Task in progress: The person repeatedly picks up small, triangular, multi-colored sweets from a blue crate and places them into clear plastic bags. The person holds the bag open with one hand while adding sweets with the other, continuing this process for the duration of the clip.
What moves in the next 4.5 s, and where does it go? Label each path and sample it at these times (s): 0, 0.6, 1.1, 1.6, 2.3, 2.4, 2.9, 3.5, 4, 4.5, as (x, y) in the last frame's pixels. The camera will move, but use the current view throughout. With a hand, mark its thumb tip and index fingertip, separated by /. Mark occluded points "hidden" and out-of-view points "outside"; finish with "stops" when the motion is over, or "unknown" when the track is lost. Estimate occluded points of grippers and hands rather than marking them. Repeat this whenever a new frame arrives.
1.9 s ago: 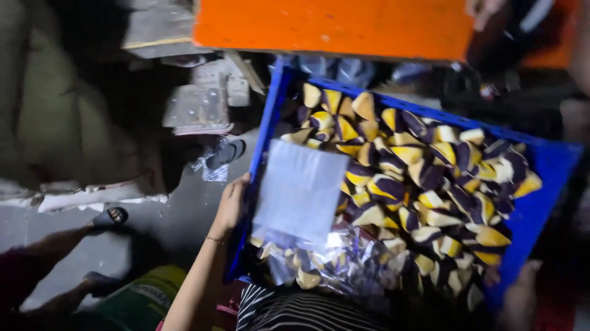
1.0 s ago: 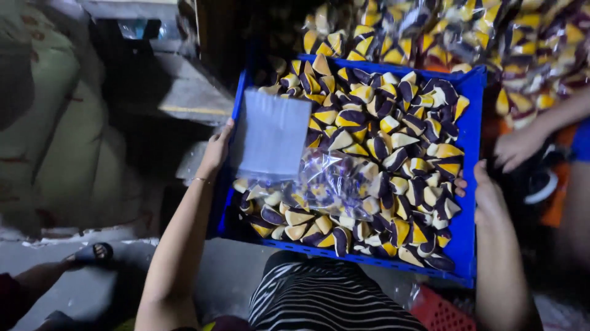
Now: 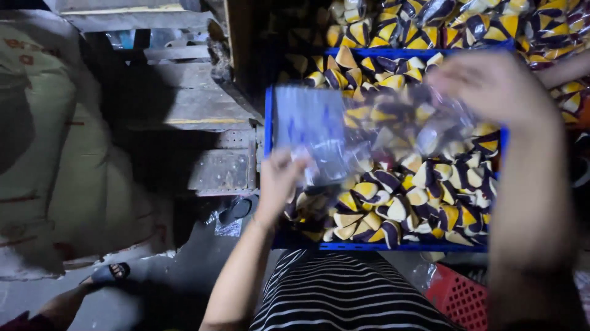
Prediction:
clear plastic bag: (318, 164) (333, 176) (354, 191) (363, 200) (358, 176) (370, 173) (382, 211) (334, 214) (344, 209) (319, 204)
purple and yellow triangular sweet: hidden hidden hidden (436, 66) (366, 160) (366, 171) (371, 234) (331, 246) (352, 240) (323, 234)
left hand: (316, 157)/(306, 173) (345, 186)/(350, 181) (327, 190)/(334, 174) (337, 222)/(344, 203) (360, 185)/(361, 136) (369, 172)/(347, 166) (383, 220)/(383, 208) (324, 220)/(321, 225) (339, 218)/(336, 223) (316, 204)/(314, 213)
right hand: (435, 90)/(430, 81) (356, 189)/(339, 160) (396, 179)/(390, 167) (429, 77)/(431, 60) (373, 144)/(375, 115) (347, 188)/(341, 165) (381, 229)/(383, 225) (392, 147)/(390, 139) (403, 124)/(406, 117) (411, 116)/(409, 107)

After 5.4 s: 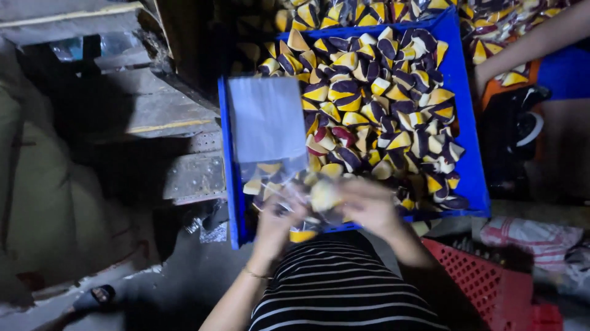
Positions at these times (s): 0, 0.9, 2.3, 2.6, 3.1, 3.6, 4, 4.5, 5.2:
clear plastic bag: (300, 207) (282, 244) (290, 206) (331, 196) (361, 189) (537, 101) (529, 109) (518, 122) hidden
clear plastic bag: hidden hidden hidden hidden hidden hidden (284, 141) (303, 249) (315, 240)
purple and yellow triangular sweet: (302, 233) (286, 268) (305, 224) (338, 219) (352, 212) (518, 124) hidden hidden hidden
purple and yellow triangular sweet: (323, 195) (252, 254) (282, 200) (306, 190) (306, 187) (520, 81) hidden hidden hidden
left hand: (307, 208)/(297, 202) (269, 248)/(259, 229) (307, 205)/(290, 185) (330, 188)/(322, 172) (329, 178)/(313, 162) (270, 144)/(263, 135) (262, 153)/(276, 141) (273, 228)/(273, 239) (298, 244)/(303, 231)
right hand: (337, 205)/(337, 195) (355, 166)/(351, 164) (313, 198)/(307, 190) (335, 200)/(333, 178) (390, 198)/(410, 178) (571, 100)/(569, 98) (450, 128)/(484, 101) (328, 237)/(336, 246) (318, 212)/(307, 210)

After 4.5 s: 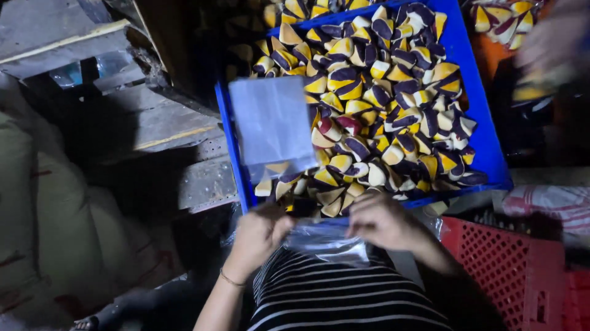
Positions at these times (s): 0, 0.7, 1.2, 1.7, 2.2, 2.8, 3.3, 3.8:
clear plastic bag: (324, 241) (335, 231) (371, 232) (308, 234) (268, 244) (264, 238) (276, 238) (348, 251)
purple and yellow triangular sweet: hidden (325, 201) (366, 257) (303, 264) (258, 275) (251, 269) (273, 270) (365, 265)
purple and yellow triangular sweet: hidden hidden hidden hidden hidden (374, 140) (320, 191) (336, 249)
left hand: (292, 224)/(293, 234) (318, 237)/(321, 223) (360, 228)/(333, 209) (297, 236)/(296, 233) (247, 241)/(252, 239) (244, 229)/(248, 228) (258, 237)/(263, 234) (361, 241)/(341, 229)
right hand: (348, 226)/(357, 234) (334, 202)/(323, 201) (380, 255)/(372, 251) (387, 193)/(378, 193) (368, 189)/(364, 180) (360, 149)/(364, 138) (329, 195)/(325, 186) (346, 248)/(344, 247)

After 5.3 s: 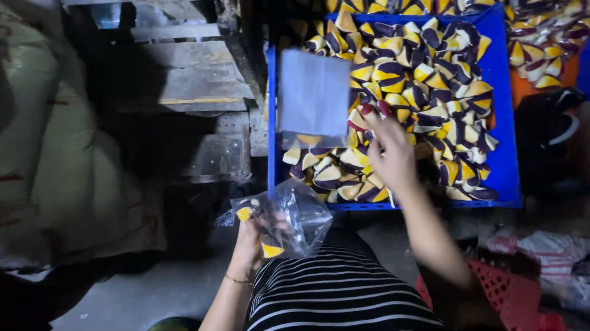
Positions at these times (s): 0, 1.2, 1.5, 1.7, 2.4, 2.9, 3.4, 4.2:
clear plastic bag: (284, 221) (322, 242) (319, 242) (326, 229) (394, 155) (542, 105) (572, 105) hidden
clear plastic bag: hidden hidden hidden hidden hidden (311, 103) (390, 210) (339, 222)
purple and yellow triangular sweet: (272, 248) (324, 262) (317, 255) (328, 236) (372, 186) hidden hidden hidden
purple and yellow triangular sweet: (245, 211) (284, 249) (278, 239) (293, 219) (339, 151) hidden hidden hidden
purple and yellow triangular sweet: hidden (330, 178) (334, 167) (340, 188) hidden hidden hidden hidden
left hand: (249, 213)/(264, 200) (294, 245)/(300, 230) (285, 235)/(291, 219) (309, 229)/(303, 204) (352, 147)/(352, 141) (305, 108)/(299, 115) (386, 221)/(388, 216) (313, 231)/(320, 232)
right hand: (364, 145)/(362, 135) (327, 187)/(327, 168) (336, 175)/(339, 151) (353, 185)/(340, 163) (393, 173)/(416, 153) (557, 96)/(549, 93) (399, 204)/(393, 205) (351, 180)/(343, 182)

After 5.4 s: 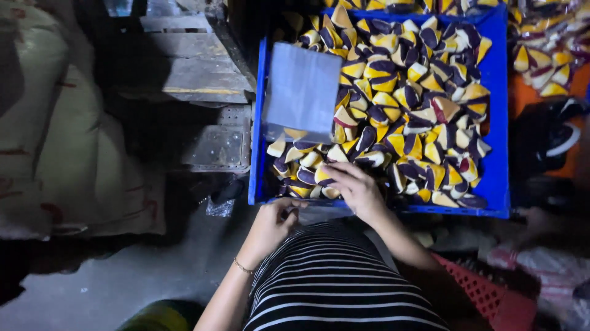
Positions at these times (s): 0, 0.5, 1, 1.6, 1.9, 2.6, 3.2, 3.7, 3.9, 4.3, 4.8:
clear plastic bag: (318, 213) (362, 192) (331, 222) (279, 218) (276, 213) (290, 209) (315, 221) (334, 214) (324, 213) (267, 203) (282, 203)
purple and yellow triangular sweet: (325, 175) (335, 199) (324, 241) (263, 239) (257, 231) (277, 229) (309, 238) (329, 231) (329, 231) (257, 227) (271, 227)
purple and yellow triangular sweet: hidden hidden hidden hidden hidden hidden (360, 154) (311, 204) (308, 203) (239, 190) (254, 193)
red and cream triangular sweet: (346, 117) (346, 117) (346, 117) (346, 117) (346, 117) (346, 117) (346, 117) (346, 117) (346, 117) (346, 117) (317, 124)
left hand: (302, 215)/(307, 208) (354, 205)/(352, 185) (324, 214)/(323, 216) (261, 210)/(263, 215) (263, 201)/(263, 206) (276, 199)/(278, 204) (295, 211)/(300, 212) (322, 203)/(320, 194) (330, 205)/(322, 193) (249, 191)/(256, 181) (263, 194)/(270, 184)
right hand: (329, 185)/(324, 169) (353, 222)/(350, 215) (353, 223)/(341, 219) (366, 135)/(366, 125) (386, 131)/(372, 125) (381, 124)/(404, 120) (356, 157)/(355, 143) (335, 207)/(324, 204) (324, 203)/(312, 200) (358, 127)/(361, 123) (345, 112)/(354, 104)

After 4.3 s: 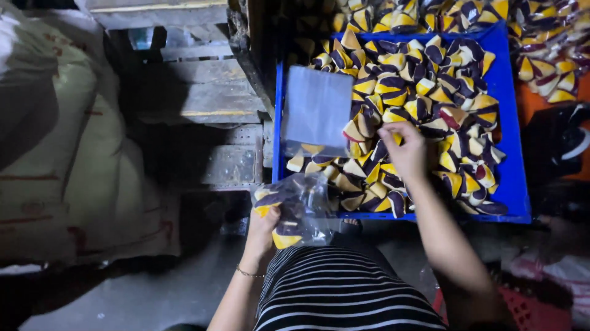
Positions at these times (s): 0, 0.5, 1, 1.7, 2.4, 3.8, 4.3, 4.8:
clear plastic bag: (295, 213) (309, 213) (340, 236) (347, 235) (298, 216) (413, 167) (545, 129) (540, 132)
purple and yellow triangular sweet: (287, 236) (298, 237) (331, 258) (336, 253) (290, 239) (417, 194) hidden hidden
purple and yellow triangular sweet: (267, 201) (280, 204) (302, 229) (309, 228) (270, 205) (391, 177) hidden hidden
purple and yellow triangular sweet: hidden hidden hidden (373, 169) (369, 179) (410, 146) hidden hidden
red and cream triangular sweet: (355, 131) (334, 137) (316, 142) (316, 142) (316, 142) (316, 142) (316, 142) hidden
left hand: (278, 202)/(282, 193) (289, 205)/(294, 196) (313, 235)/(317, 213) (316, 225)/(321, 208) (283, 206)/(292, 197) (393, 184)/(379, 164) (377, 130)/(380, 117) (377, 137)/(366, 105)
right hand: (375, 137)/(377, 134) (361, 124)/(370, 116) (371, 117)/(375, 113) (366, 170)/(371, 158) (361, 186)/(366, 169) (440, 164)/(435, 157) (552, 116)/(548, 109) (534, 124)/(531, 121)

